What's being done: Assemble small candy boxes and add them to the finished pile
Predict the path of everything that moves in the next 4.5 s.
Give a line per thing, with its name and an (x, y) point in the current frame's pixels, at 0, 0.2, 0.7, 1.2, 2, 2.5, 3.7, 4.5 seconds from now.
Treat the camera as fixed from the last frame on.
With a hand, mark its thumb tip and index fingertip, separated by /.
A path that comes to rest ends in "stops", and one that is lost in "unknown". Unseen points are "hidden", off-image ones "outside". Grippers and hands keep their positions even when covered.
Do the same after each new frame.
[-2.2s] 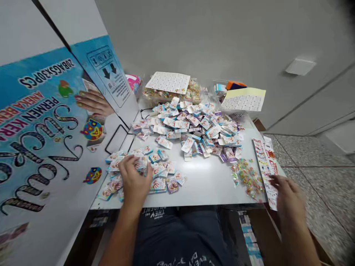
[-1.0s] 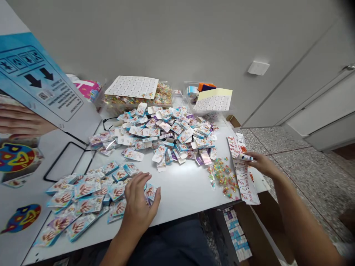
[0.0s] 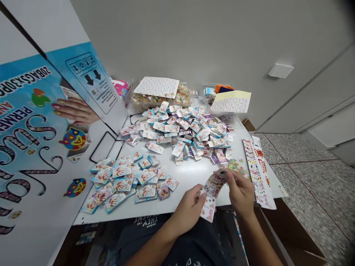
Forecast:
colorful nail sticker strip: (212, 191) (200, 195) (206, 216) (211, 208) (236, 177) (239, 184) (231, 183) (209, 182)
small blue-and-white candy box: (178, 149) (178, 149) (178, 149) (178, 149) (181, 148) (203, 187) (210, 187) (197, 184)
left hand: (210, 192)/(211, 195) (198, 181)/(202, 185) (215, 212)/(214, 211) (210, 209)/(208, 203) (181, 153)/(178, 146) (206, 186)/(208, 183) (212, 194)/(208, 178) (207, 182)/(198, 178)
right hand: (225, 175)/(218, 173) (206, 214)/(198, 198) (212, 198)/(209, 202) (212, 218)/(208, 204) (227, 182)/(226, 183) (230, 184)/(228, 187) (222, 184)/(224, 181) (211, 184)/(208, 179)

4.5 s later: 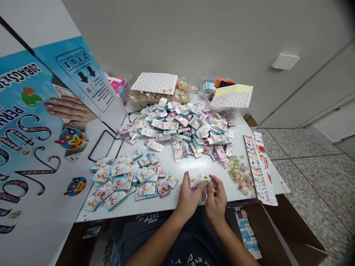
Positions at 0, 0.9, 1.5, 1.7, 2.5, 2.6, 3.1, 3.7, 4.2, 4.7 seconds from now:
small blue-and-white candy box: (196, 182) (198, 197) (191, 193) (193, 192) (188, 195) (189, 195) (192, 199) (191, 193) (189, 200) (186, 196)
left hand: (206, 180)/(197, 176) (205, 207)/(202, 193) (187, 182)/(194, 176) (192, 184)/(198, 183) (186, 182)/(192, 185) (186, 182)/(193, 185) (193, 185)/(195, 189) (197, 187)/(196, 185) (192, 188)/(192, 190) (191, 191)/(191, 193)
right hand: (210, 181)/(208, 176) (203, 189)/(203, 182) (199, 193)/(194, 185) (194, 198)/(187, 192) (193, 187)/(192, 185) (193, 187)/(192, 186) (196, 194)/(196, 194) (199, 190)/(198, 188) (197, 195)/(198, 198) (194, 195)/(195, 198)

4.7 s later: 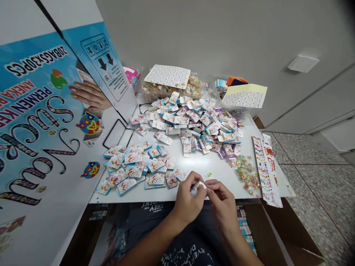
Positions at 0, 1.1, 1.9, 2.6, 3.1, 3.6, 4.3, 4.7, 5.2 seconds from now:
small blue-and-white candy box: (199, 188) (194, 196) (190, 193) hidden hidden (124, 156) stops
colorful nail sticker strip: hidden hidden (271, 164) (271, 164) (270, 161) (277, 164) (211, 188) (211, 185) (222, 177)
left hand: (202, 184)/(203, 185) (175, 178)/(199, 187) (168, 174)/(193, 186) unknown
right hand: (206, 188)/(207, 191) (206, 192)/(205, 198) (196, 198)/(198, 192) (251, 177)/(251, 172) (263, 166)/(259, 156) (278, 163)/(275, 160) (206, 196)/(207, 181) (213, 190)/(210, 180) (221, 184)/(214, 179)

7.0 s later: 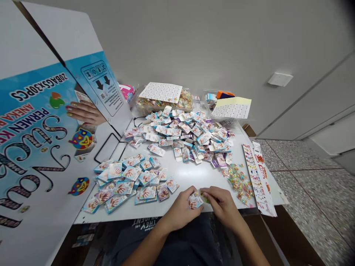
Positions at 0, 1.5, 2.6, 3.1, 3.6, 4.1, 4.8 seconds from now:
small blue-and-white candy box: (195, 199) (192, 215) (191, 201) (192, 210) (188, 207) (185, 208) (113, 171)
left hand: (202, 208)/(200, 201) (196, 199)/(194, 201) (198, 197)/(196, 200) (190, 193)/(196, 200) (181, 183)/(193, 201) (174, 188)/(188, 201) (115, 171)/(113, 166)
right hand: (205, 194)/(198, 192) (197, 206)/(194, 202) (198, 203)/(198, 205) (197, 203)/(197, 207) (193, 210)/(193, 207) (192, 206)/(188, 199) (255, 191)/(256, 185)

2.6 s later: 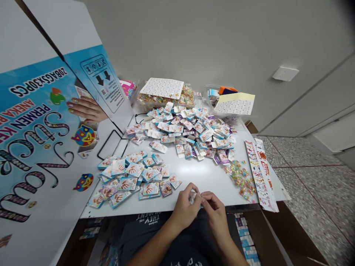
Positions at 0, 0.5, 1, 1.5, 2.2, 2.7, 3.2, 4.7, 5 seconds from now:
small blue-and-white candy box: (194, 197) (195, 206) (191, 203) (188, 204) (116, 168) hidden hidden hidden hidden
colorful nail sticker strip: hidden hidden hidden (257, 169) (257, 169) (257, 169) (260, 167) (206, 195) (206, 189)
left hand: (201, 193)/(199, 196) (194, 189)/(199, 196) (184, 179)/(197, 197) (177, 184)/(191, 197) (118, 167)/(116, 162) unknown
right hand: (201, 199)/(201, 201) (200, 198)/(201, 203) (196, 206)/(196, 203) (196, 201)/(191, 195) (258, 188)/(258, 181) (268, 173)/(268, 165) (255, 165)/(252, 162) (212, 190)/(207, 187) (207, 194)/(203, 185)

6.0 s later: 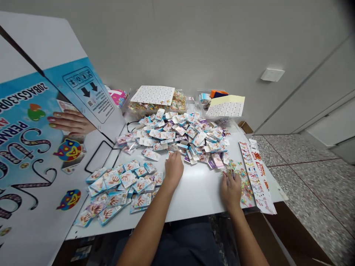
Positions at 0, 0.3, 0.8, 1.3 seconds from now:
colorful nail sticker strip: (232, 174) (228, 194) (208, 196) (200, 215)
small blue-and-white candy box: (174, 152) (180, 166) (202, 201) (192, 220)
left hand: (178, 159)/(182, 155) (181, 168)/(178, 159) (202, 205)/(203, 203) (194, 231)/(200, 219)
right hand: (225, 175)/(223, 176) (220, 187)/(222, 193) (211, 192)/(208, 191) (200, 211)/(195, 207)

